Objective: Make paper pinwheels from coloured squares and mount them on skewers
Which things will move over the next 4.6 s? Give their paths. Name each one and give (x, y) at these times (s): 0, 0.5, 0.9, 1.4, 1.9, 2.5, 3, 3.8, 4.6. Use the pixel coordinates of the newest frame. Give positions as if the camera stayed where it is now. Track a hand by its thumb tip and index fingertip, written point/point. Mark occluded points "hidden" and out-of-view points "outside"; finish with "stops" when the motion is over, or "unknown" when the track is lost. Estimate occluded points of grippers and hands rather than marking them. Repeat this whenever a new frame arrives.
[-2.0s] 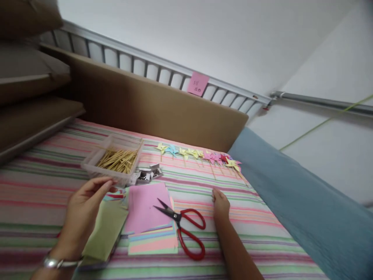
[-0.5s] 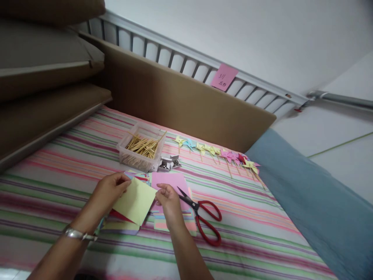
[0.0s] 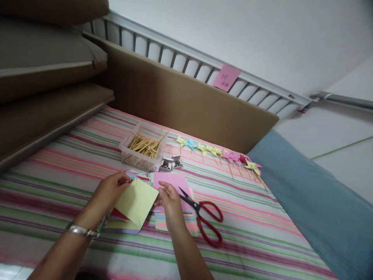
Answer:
pale yellow paper square: (136, 201) (141, 199) (144, 201) (160, 181) (170, 183) (167, 192) (167, 184) (153, 168) (152, 167)
red-handled scissors: (202, 212) (202, 212) (202, 212) (202, 212) (202, 212) (202, 212) (202, 212) (211, 216) (175, 223)
light blue paper square: hidden (146, 180) (147, 181) (135, 189) (146, 199) stops
right hand: (160, 188)/(160, 183) (160, 191)/(160, 189) (162, 190)/(161, 189) (175, 185)/(175, 185) (184, 183)/(183, 181) (183, 188)/(178, 184) (192, 192)/(189, 192) (218, 224)/(211, 200) (171, 226)/(164, 223)

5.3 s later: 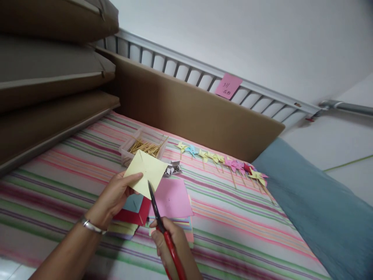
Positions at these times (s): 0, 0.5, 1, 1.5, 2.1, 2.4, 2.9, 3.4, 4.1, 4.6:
pale yellow paper square: (145, 173) (146, 175) (146, 175) (153, 190) (178, 206) (178, 203) (151, 181) (144, 175) (146, 178) (146, 178)
red-handled scissors: (162, 229) (163, 227) (163, 228) (194, 213) (202, 212) (203, 212) (177, 221) (166, 230) stops
left hand: (145, 174)/(147, 173) (147, 176)/(150, 173) (147, 176)/(150, 173) (152, 188)/(154, 188) (179, 207)/(182, 204) (176, 203)/(180, 198) (154, 182)/(153, 179) (147, 179)/(148, 176) stops
right hand: (151, 230)/(150, 229) (149, 229)/(150, 227) (152, 229)/(152, 228) (180, 212)/(184, 197) (188, 206)/(191, 195) (190, 205)/(195, 195) (166, 216)/(166, 206) (153, 235)/(153, 229) (155, 234)/(153, 231) (154, 233)/(153, 232)

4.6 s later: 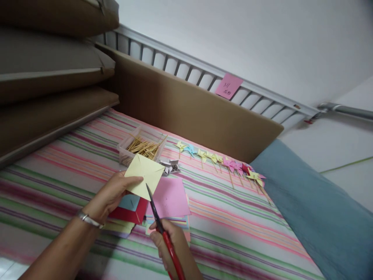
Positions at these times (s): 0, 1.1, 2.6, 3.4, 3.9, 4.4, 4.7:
pale yellow paper square: (144, 177) (172, 199) (142, 179) (142, 179) (137, 175) (165, 212) (174, 210)
red-handled scissors: (162, 229) (195, 212) (164, 235) (163, 234) (172, 232) (196, 209) (201, 208)
left hand: (145, 180)/(147, 177) (174, 201)/(177, 196) (145, 183)/(147, 178) (145, 184)/(149, 179) (143, 181)/(145, 176) (165, 215)/(172, 211) (173, 205)/(176, 209)
right hand: (151, 232)/(149, 231) (183, 207)/(187, 198) (152, 240)/(150, 233) (150, 239)/(150, 235) (170, 242)/(163, 229) (185, 210)/(186, 197) (189, 207)/(190, 196)

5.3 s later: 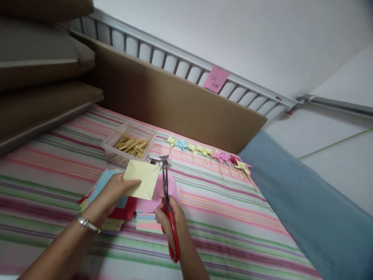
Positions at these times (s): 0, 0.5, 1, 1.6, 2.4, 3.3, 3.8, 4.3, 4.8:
pale yellow paper square: (141, 179) (127, 175) (129, 177) (129, 177) (127, 176) (164, 201) (151, 188) (134, 178) (132, 178)
red-handled scissors: (168, 207) (152, 225) (151, 227) (150, 227) (151, 229) (189, 204) (177, 205) (159, 224) (159, 226)
left hand: (145, 181)/(145, 177) (129, 178)/(131, 176) (131, 180)/(132, 177) (131, 181)/(133, 178) (128, 178)/(130, 175) (163, 196)/(168, 195) (154, 189)/(157, 183) (136, 179)/(137, 173) (135, 180)/(138, 174)
right hand: (156, 208)/(158, 198) (140, 227)/(141, 227) (140, 234)/(138, 230) (139, 233)/(138, 230) (146, 240)/(142, 233) (178, 201)/(180, 193) (165, 204)/(169, 194) (149, 227)/(147, 221) (148, 232)/(146, 227)

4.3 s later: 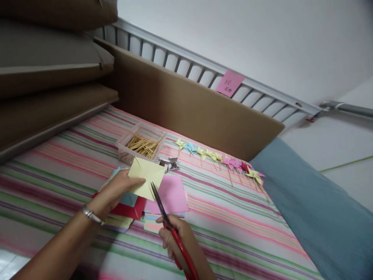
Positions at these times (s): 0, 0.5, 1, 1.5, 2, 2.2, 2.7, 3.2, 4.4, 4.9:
pale yellow paper square: (146, 178) (145, 178) (145, 178) (145, 178) (141, 176) (140, 176) (150, 190) (158, 191) (168, 190) (161, 180)
red-handled scissors: (169, 226) (169, 229) (168, 228) (168, 228) (174, 228) (196, 219) (204, 214) stops
left hand: (148, 179)/(149, 173) (148, 180)/(150, 175) (147, 181)/(149, 176) (147, 181)/(149, 176) (145, 179)/(146, 174) (144, 180)/(145, 174) (150, 192)/(153, 190) (159, 192)/(163, 188) (161, 191)/(163, 190) (158, 187)/(159, 186)
right hand: (159, 228)/(157, 222) (158, 234)/(156, 229) (157, 233)/(156, 229) (156, 233)/(155, 232) (168, 234)/(164, 229) (194, 223)/(188, 210) (198, 212)/(198, 201) (164, 190)/(162, 185) (172, 187)/(170, 185) (174, 185)/(171, 189)

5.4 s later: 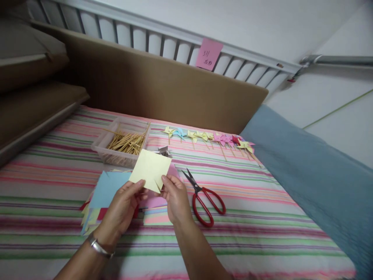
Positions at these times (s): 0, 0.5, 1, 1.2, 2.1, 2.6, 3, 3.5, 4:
pale yellow paper square: (150, 170) (140, 177) (134, 179) (135, 179) (142, 182) (142, 183) (149, 195) (150, 192) (127, 182)
left hand: (146, 181)/(146, 182) (142, 182)/(144, 184) (136, 181)/(137, 176) (136, 181)/(137, 176) (145, 185)/(148, 183) (146, 189)/(145, 187) (150, 195)/(150, 188) (153, 193)/(154, 186) (131, 181)/(130, 181)
right hand: (163, 175)/(161, 178) (147, 191)/(138, 188) (143, 196)/(136, 196) (142, 194)/(136, 196) (147, 189)/(149, 192) (149, 189)/(150, 191) (151, 193)/(154, 174) (152, 190)/(157, 171) (152, 193)/(143, 183)

